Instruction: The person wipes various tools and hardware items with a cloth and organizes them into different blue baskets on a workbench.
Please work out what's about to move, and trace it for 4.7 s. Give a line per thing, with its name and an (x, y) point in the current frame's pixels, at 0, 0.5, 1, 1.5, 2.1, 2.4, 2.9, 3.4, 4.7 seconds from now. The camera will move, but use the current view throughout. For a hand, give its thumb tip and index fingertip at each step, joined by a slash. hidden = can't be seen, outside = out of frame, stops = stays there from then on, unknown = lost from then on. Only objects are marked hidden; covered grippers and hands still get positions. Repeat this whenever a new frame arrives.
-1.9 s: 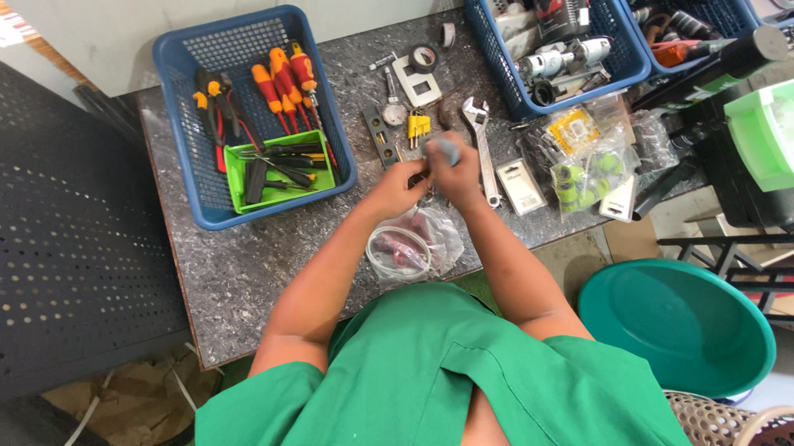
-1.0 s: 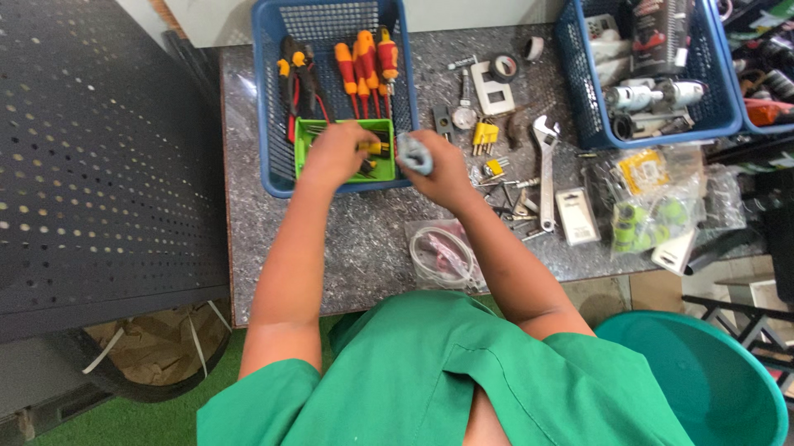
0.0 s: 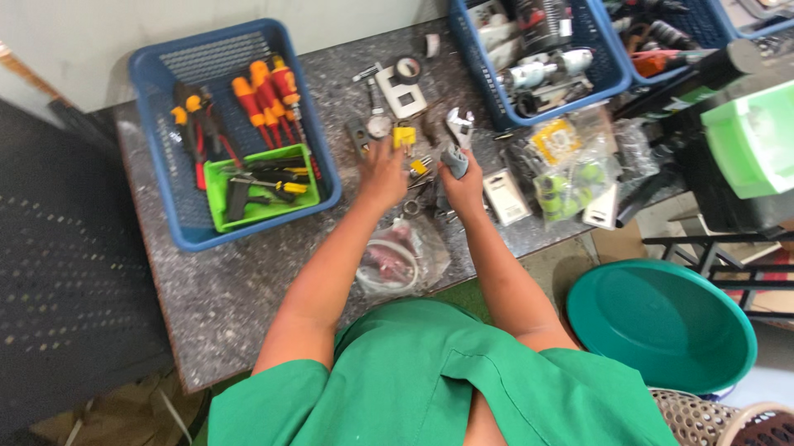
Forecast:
grey-blue cloth: (454, 162) (452, 160) (474, 155) (471, 158) (432, 197) (447, 174) (442, 182) (432, 178) (457, 181)
large hex key set in yellow holder: (404, 136) (415, 146) (419, 148) (420, 190) (398, 191) (409, 180) (396, 184) (406, 174) (415, 188)
left hand: (405, 175)/(403, 143) (415, 158)/(411, 130) (420, 158)/(414, 130) (426, 192)/(424, 145) (412, 211)/(415, 162) (413, 179)/(414, 173) (407, 178)/(409, 160) (396, 171)/(406, 154) (412, 164)/(416, 160)
right hand: (439, 164)/(446, 155) (439, 163)/(444, 156) (476, 144)/(480, 126) (457, 153)/(455, 139) (418, 199)/(415, 177) (429, 174)/(428, 159) (421, 178)/(421, 166) (404, 174)/(416, 156) (432, 180)/(434, 171)

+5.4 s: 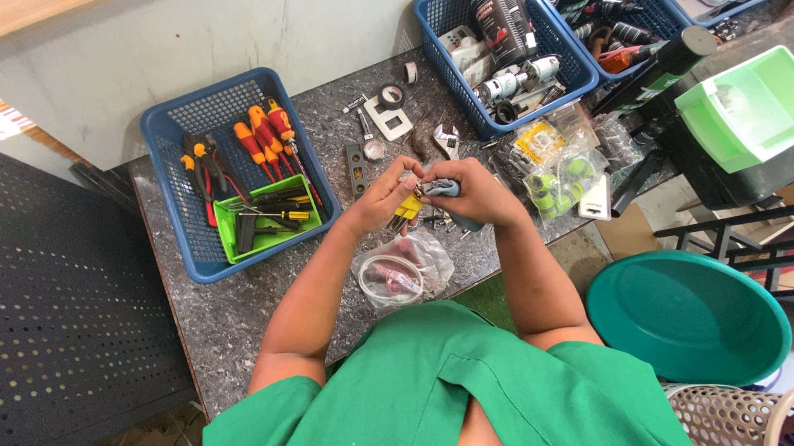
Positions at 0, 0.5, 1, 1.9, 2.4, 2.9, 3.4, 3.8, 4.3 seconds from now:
grey-blue cloth: (447, 192) (455, 176) (453, 183) (462, 186) (457, 186) (454, 197) (444, 197) (448, 188) (465, 197)
large hex key set in yellow holder: (408, 206) (415, 201) (417, 203) (418, 201) (418, 204) (413, 194) (415, 192) (421, 182) (413, 190)
left hand: (412, 179)/(419, 175) (413, 173)/(423, 176) (413, 170)/(426, 162) (414, 178)/(421, 142) (410, 170)/(422, 161) (400, 161)/(411, 153) (407, 161)/(412, 151) (413, 152)/(414, 142) (400, 153)/(415, 152)
right hand: (424, 200)/(424, 182) (439, 176)/(439, 165) (432, 185)/(429, 175) (442, 179)/(429, 167) (436, 185)/(435, 178) (428, 201)/(429, 183) (432, 203)/(431, 183) (437, 181)/(442, 170) (445, 191)/(435, 177)

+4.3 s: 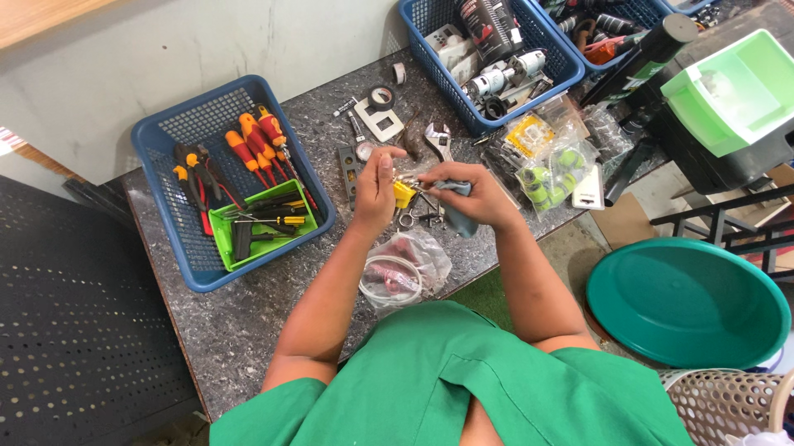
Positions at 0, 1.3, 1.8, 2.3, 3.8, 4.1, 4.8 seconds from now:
grey-blue cloth: (455, 198) (445, 181) (435, 189) (434, 195) (430, 186) (443, 181) (379, 192)
large hex key set in yellow holder: (403, 193) (407, 191) (407, 182) (411, 167) (412, 168) (397, 173) (347, 181)
left hand: (387, 157)/(403, 155) (398, 179)/(401, 152) (407, 192)/(401, 143) (410, 181)/(401, 150) (414, 182)/(399, 175) (396, 184)/(375, 172) (349, 194)/(330, 181)
right hand: (434, 193)/(424, 179) (422, 189)/(418, 169) (418, 194)/(416, 177) (419, 182)/(425, 176) (413, 178)/(424, 178) (425, 167)/(423, 156) (360, 184)/(366, 180)

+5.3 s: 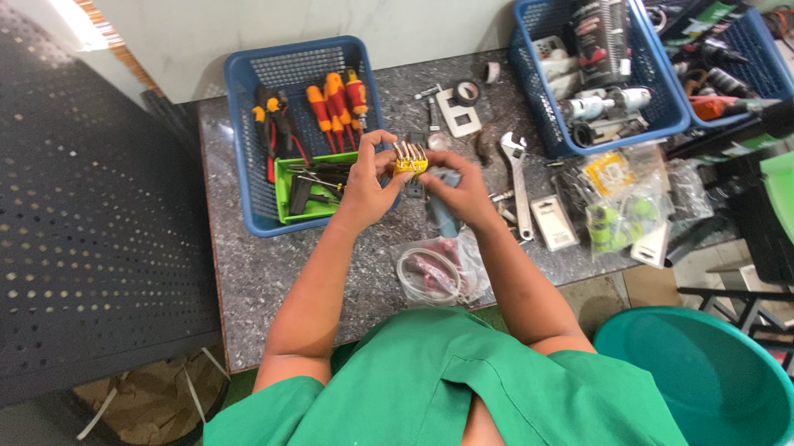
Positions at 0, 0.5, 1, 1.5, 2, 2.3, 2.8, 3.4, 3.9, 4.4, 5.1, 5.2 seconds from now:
grey-blue cloth: (443, 201) (387, 186) (356, 163) (368, 181) (388, 161) (397, 166) (513, 203) (525, 223) (509, 220) (541, 216) (503, 204) (482, 206)
large hex key set in yellow holder: (411, 162) (322, 166) (317, 129) (312, 182) (328, 197) (331, 195) (337, 191) stops
small hex key set in yellow holder: (471, 192) (471, 192) (471, 192) (471, 192) (471, 192) (471, 192) (476, 190) (467, 186) (491, 209) (497, 202) (466, 184) (468, 186)
left hand: (410, 174)/(393, 140) (323, 177)/(313, 138) (316, 141)/(297, 103) (311, 192)/(311, 156) (319, 200)/(325, 173) (335, 198)/(339, 168) (473, 202)/(481, 176) (464, 181)/(465, 177) (491, 203)/(495, 209) (493, 194)/(500, 202) (457, 185)/(456, 184) (456, 188)/(455, 187)
right hand: (422, 180)/(423, 162) (360, 172)/(359, 149) (324, 147)/(323, 119) (332, 185)/(321, 167) (348, 197)/(341, 182) (355, 195)/(342, 176) (510, 190)/(517, 183) (536, 199)/(534, 195) (506, 194)/(509, 189) (571, 179)/(555, 177) (535, 174)/(527, 169) (496, 183)/(493, 174)

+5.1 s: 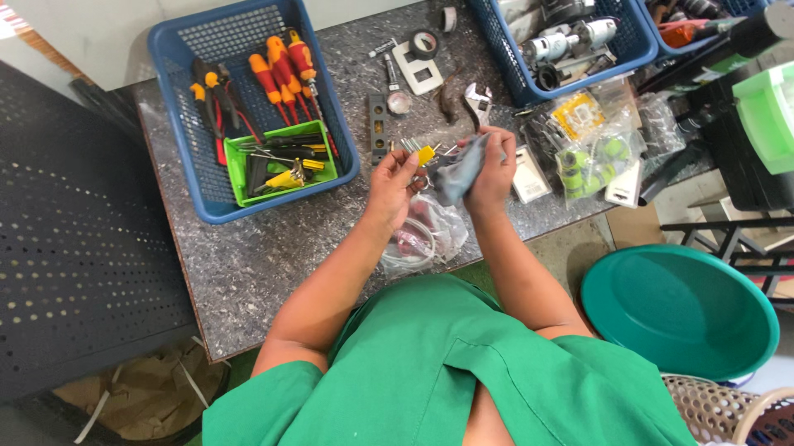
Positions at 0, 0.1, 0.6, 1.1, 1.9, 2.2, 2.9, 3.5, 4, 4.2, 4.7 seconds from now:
grey-blue cloth: (460, 171) (437, 176) (445, 154) (403, 177) (530, 159) (518, 164) (479, 192) (477, 192) (424, 185) (410, 191) (325, 145)
small hex key set in yellow holder: (426, 155) (426, 157) (400, 167) (421, 166) (449, 165) (493, 159) (464, 180) (459, 181) (414, 179) (386, 171) (308, 155)
left hand: (414, 157)/(414, 157) (414, 161)/(413, 159) (389, 178)/(385, 166) (387, 188)/(386, 172) (445, 168)/(444, 159) (496, 174)/(500, 160) (465, 191)/(462, 177) (461, 190)/(458, 179) (418, 187)/(414, 175) (378, 182)/(379, 171) (295, 164)/(295, 147)
right hand: (489, 136)/(481, 132) (448, 150)/(445, 141) (472, 115)/(453, 120) (400, 133)/(400, 147) (576, 137)/(550, 130) (505, 145)/(512, 153) (480, 160)/(476, 172) (471, 161)/(475, 170) (429, 147)/(421, 153) (395, 146)/(388, 159) (314, 153)/(314, 141)

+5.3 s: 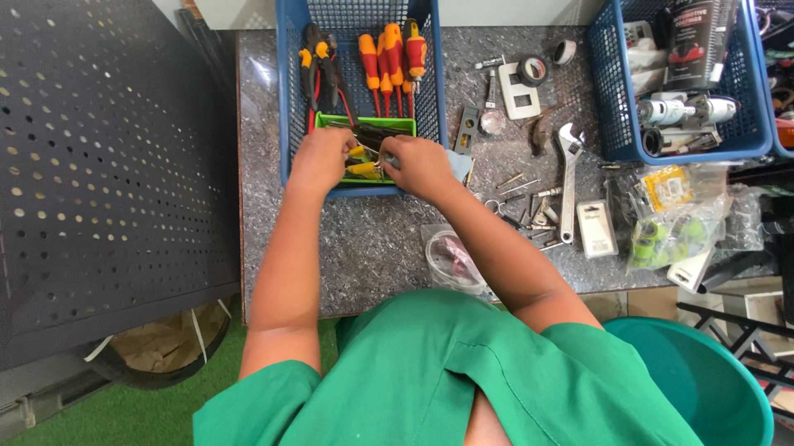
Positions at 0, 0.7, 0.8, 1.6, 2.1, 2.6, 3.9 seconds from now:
grey-blue cloth: (457, 165) (451, 159) (450, 159) (442, 152) (440, 152) (443, 153) (497, 196)
small hex key set in yellow holder: (356, 152) (357, 152) (361, 154) (356, 163) (355, 168) (356, 168) (346, 168)
small grey spirit level: (466, 134) (466, 134) (466, 134) (466, 134) (466, 134) (466, 134) (480, 150)
left hand: (342, 152)/(351, 143) (345, 159)/(352, 147) (352, 159)/(353, 150) (349, 167)/(353, 158) (347, 170)/(350, 162) (342, 162)/(348, 161) (471, 178)/(466, 162)
right hand: (383, 165)/(386, 153) (375, 171)/(381, 156) (375, 172)/(380, 156) (375, 178)/(376, 164) (377, 181)/(380, 168) (383, 180)/(378, 164) (487, 182)/(495, 162)

